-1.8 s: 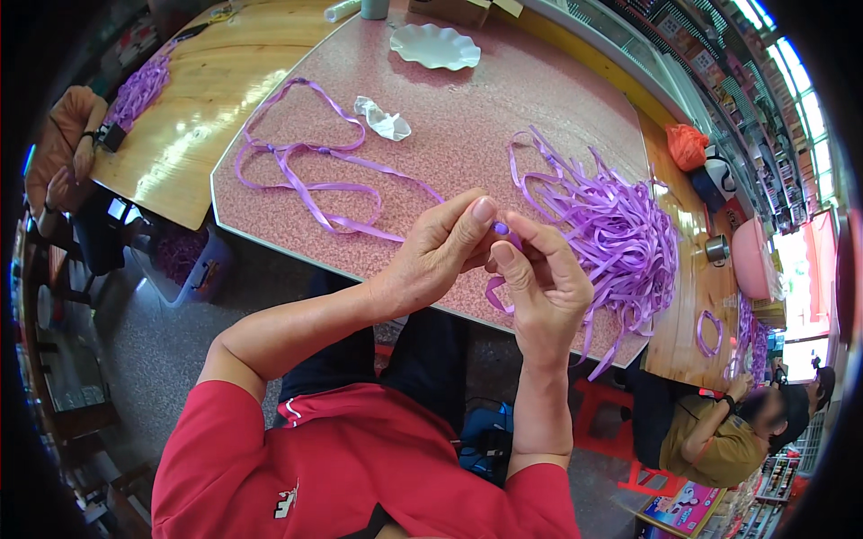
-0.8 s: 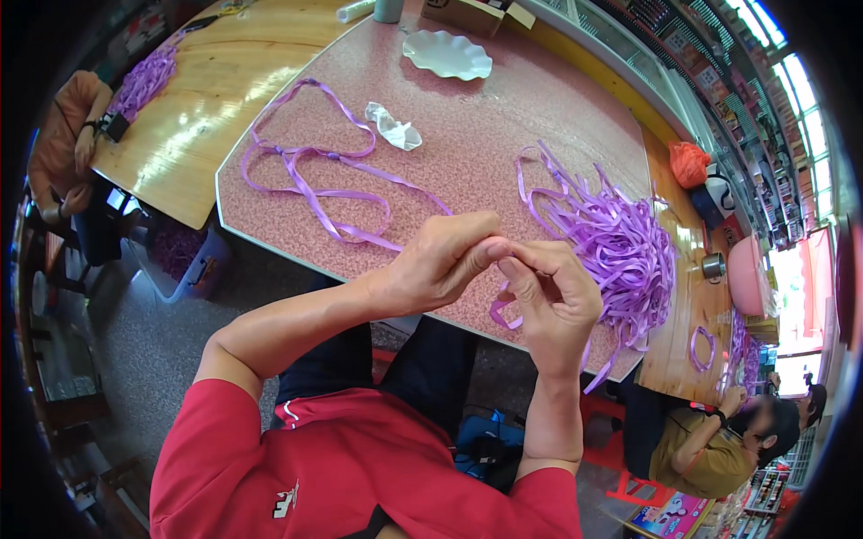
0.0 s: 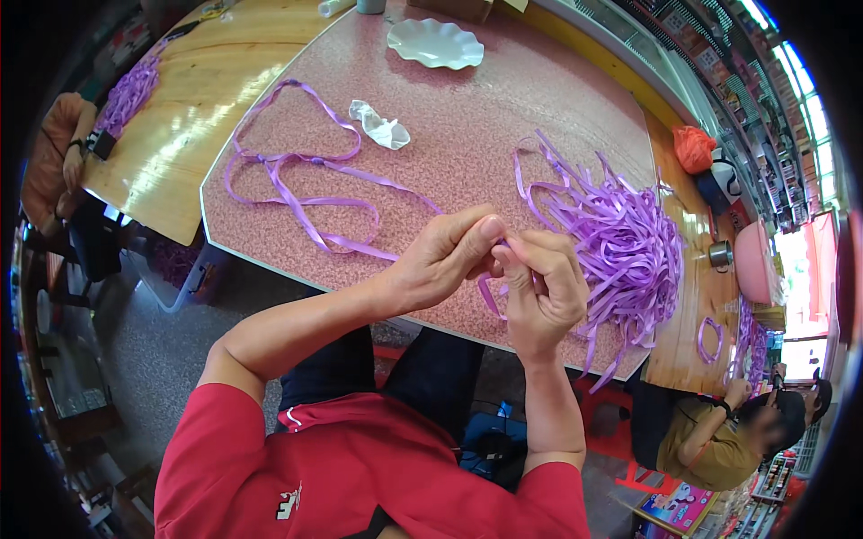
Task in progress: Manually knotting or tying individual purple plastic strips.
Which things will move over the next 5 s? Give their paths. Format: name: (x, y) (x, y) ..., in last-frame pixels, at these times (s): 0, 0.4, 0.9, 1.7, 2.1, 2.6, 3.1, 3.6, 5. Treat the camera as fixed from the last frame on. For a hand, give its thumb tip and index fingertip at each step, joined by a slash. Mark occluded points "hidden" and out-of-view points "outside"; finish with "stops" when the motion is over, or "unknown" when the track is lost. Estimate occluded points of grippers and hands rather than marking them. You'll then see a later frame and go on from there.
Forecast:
purple ribbon strip with bead: (500, 245) (493, 254) (493, 248) (499, 241) (499, 255) (496, 265) (493, 283) (503, 254) (505, 284)
left hand: (496, 222)/(501, 250) (484, 239)/(483, 257) (485, 242)/(476, 252) (495, 229)/(487, 246) (488, 250)/(488, 249) (491, 279)/(490, 260) (486, 295)/(489, 273) (504, 263)/(500, 263) (500, 288)/(489, 282)
right hand: (504, 249)/(514, 243) (492, 264)/(504, 249) (495, 262)/(499, 249) (496, 252)/(506, 242) (504, 269)/(508, 254) (496, 279)/(508, 261) (488, 298)/(502, 281) (502, 269)/(514, 257) (508, 295)/(515, 281)

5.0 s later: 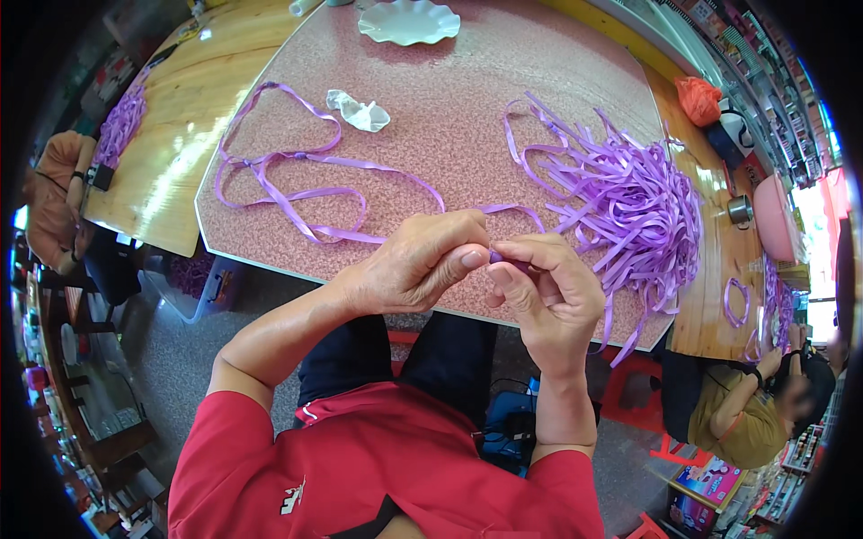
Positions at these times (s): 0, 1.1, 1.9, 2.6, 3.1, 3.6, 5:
purple ribbon strip with bead: (494, 255) (497, 239) (490, 244) (485, 241) (486, 239) (496, 192) (498, 141)
left hand: (485, 260)/(478, 255) (489, 242)/(499, 251) (484, 255)/(486, 236) (478, 255)/(480, 230) (477, 244)/(485, 231) (482, 197)/(492, 223) (487, 123)/(492, 157)
right hand: (499, 266)/(504, 250) (493, 256)/(504, 240) (493, 255)/(501, 239) (485, 256)/(496, 237) (484, 245)/(497, 234) (494, 218)/(503, 209) (507, 149)/(507, 141)

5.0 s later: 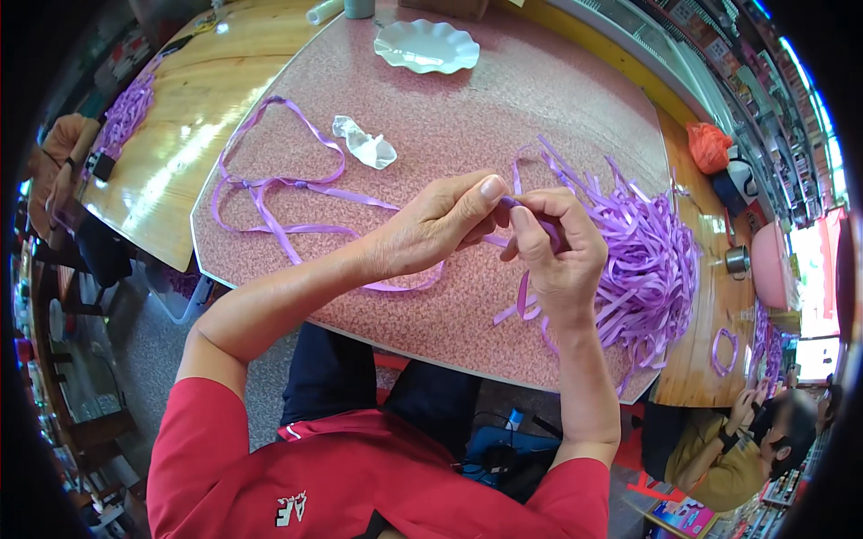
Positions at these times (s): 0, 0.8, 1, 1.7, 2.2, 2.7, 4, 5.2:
purple ribbon strip with bead: (508, 203) (490, 218) (496, 217) (493, 216) (495, 217) (496, 218) (495, 213) (489, 226)
left hand: (501, 185)/(501, 217) (479, 241)/(472, 237) (488, 228)/(486, 241) (490, 234)/(489, 207) (484, 228)/(481, 209) (487, 223)/(485, 219) (490, 216)/(483, 237) (484, 233)/(481, 224)
right hand: (517, 213)/(518, 204) (490, 238)/(499, 228) (489, 243)/(496, 232) (506, 220)/(503, 215) (503, 223)/(497, 211) (504, 225)/(498, 216) (493, 230)/(501, 221) (492, 236)/(499, 220)

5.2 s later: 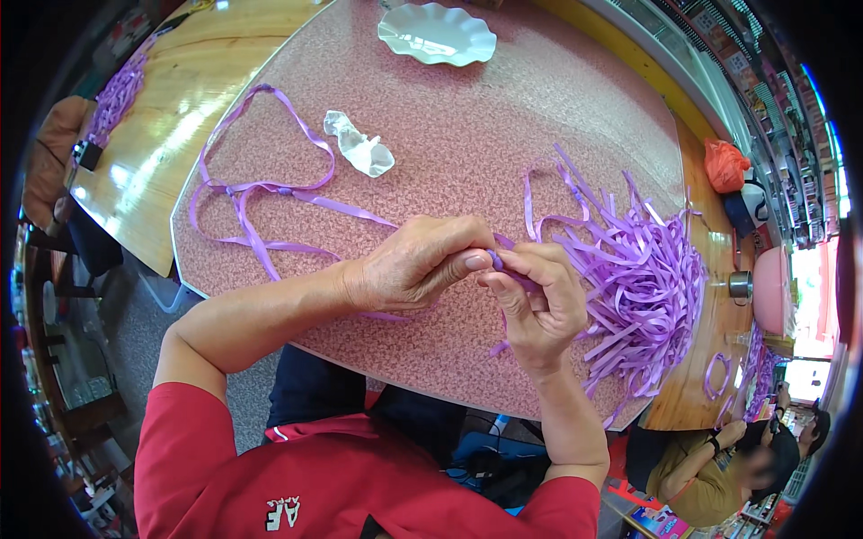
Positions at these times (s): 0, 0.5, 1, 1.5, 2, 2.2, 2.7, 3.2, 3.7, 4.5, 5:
purple ribbon strip with bead: (495, 259) (497, 254) (504, 243) (498, 241) (496, 249) (498, 248) (491, 248) (505, 247) (505, 256) (505, 258) (501, 246)
left hand: (489, 269)/(486, 255) (490, 267)/(484, 258) (495, 257)/(493, 257) (489, 244)/(493, 237) (489, 245)/(489, 240) (490, 249)/(485, 239) (484, 262)/(482, 240) (495, 264)/(491, 264) (494, 250)/(496, 264) (494, 263)/(493, 271) (496, 248)/(491, 255)

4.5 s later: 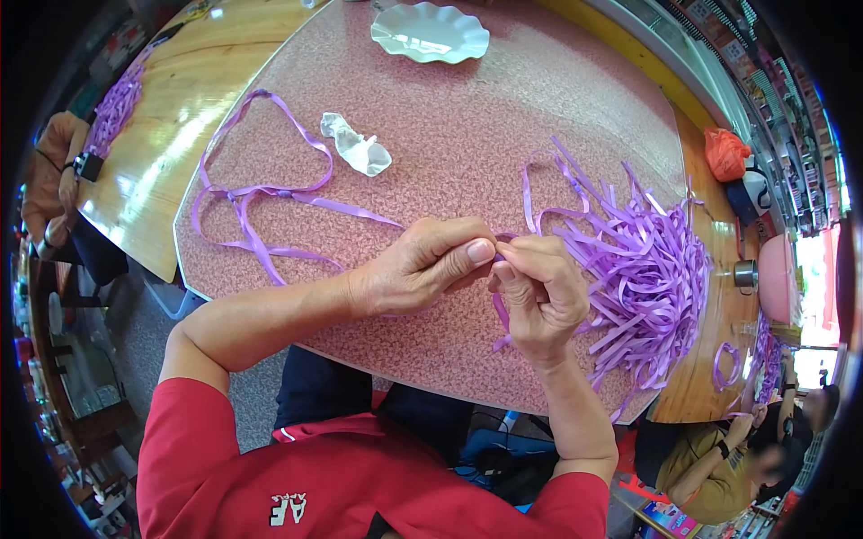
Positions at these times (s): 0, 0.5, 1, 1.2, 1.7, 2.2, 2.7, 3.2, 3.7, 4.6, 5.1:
purple ribbon strip with bead: (500, 251) (496, 238) (492, 236) (492, 238) (493, 240) (493, 234) (493, 232) (491, 235) (489, 245) stops
left hand: (488, 255)/(489, 264) (490, 241)/(487, 249) (481, 251)/(494, 222) (481, 249)/(495, 224) (483, 250)/(492, 235) (478, 242)/(492, 221) (486, 249)/(488, 219) (487, 249)/(474, 234) (482, 255)/(475, 245) (488, 251)/(483, 251) (482, 257)/(479, 245)
right hand: (498, 261)/(504, 249) (500, 251)/(503, 239) (514, 241)/(502, 242) (518, 239)/(503, 247) (513, 240)/(499, 248) (517, 238)/(501, 237) (508, 242)/(499, 230) (500, 245)/(498, 233) (494, 259)/(493, 240) (495, 260)/(502, 237) (499, 262)/(500, 243)

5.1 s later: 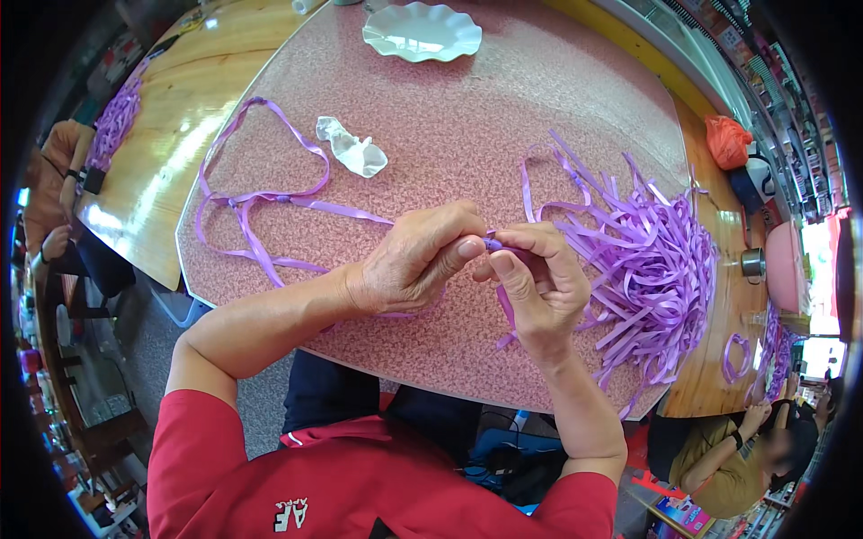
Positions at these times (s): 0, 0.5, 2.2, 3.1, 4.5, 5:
purple ribbon strip with bead: (492, 244) (492, 255) (715, 214) (518, 231) (501, 252) (501, 250)
left hand: (483, 254)/(481, 242) (488, 269)/(488, 253) (684, 212)/(632, 108) (507, 241)/(517, 231) (488, 251)/(488, 254) (487, 254)/(484, 254)
right hand: (501, 258)/(502, 239) (495, 270)/(503, 249) (750, 261)/(717, 200) (529, 238)/(534, 224) (501, 267)/(510, 251) (503, 262)/(514, 250)

